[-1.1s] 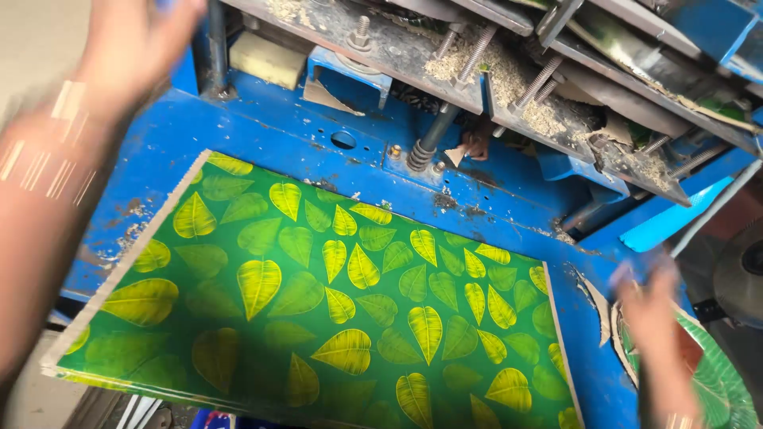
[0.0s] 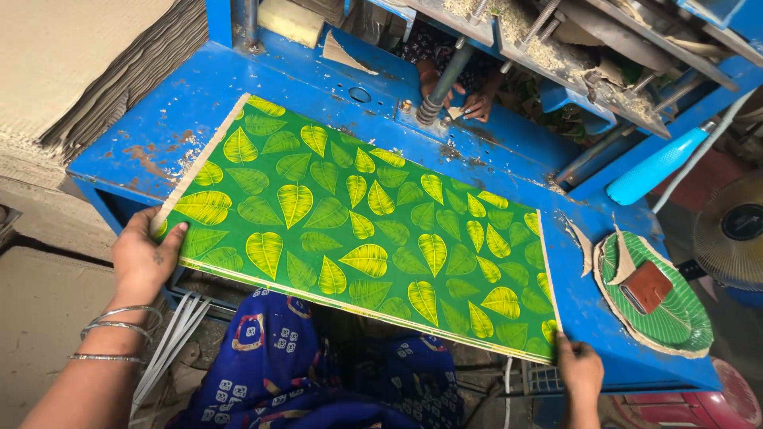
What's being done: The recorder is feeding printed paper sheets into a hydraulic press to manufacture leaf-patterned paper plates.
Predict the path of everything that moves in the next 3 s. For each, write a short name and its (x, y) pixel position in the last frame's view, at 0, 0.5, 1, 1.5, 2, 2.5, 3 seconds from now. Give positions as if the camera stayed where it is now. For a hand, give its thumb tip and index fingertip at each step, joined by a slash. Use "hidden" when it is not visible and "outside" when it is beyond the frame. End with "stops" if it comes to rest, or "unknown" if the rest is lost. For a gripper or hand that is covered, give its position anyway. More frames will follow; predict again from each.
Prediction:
green leaf-printed paper sheet: (373, 226) (383, 215) (384, 190) stops
left hand: (184, 226)/(158, 211) (182, 202)/(153, 181) (186, 166)/(181, 148) (188, 165)/(182, 147) stops
right hand: (561, 335)/(569, 350) (589, 321)/(592, 305) (569, 310)/(574, 291) (571, 308)/(575, 290) (571, 307)/(575, 290) stops

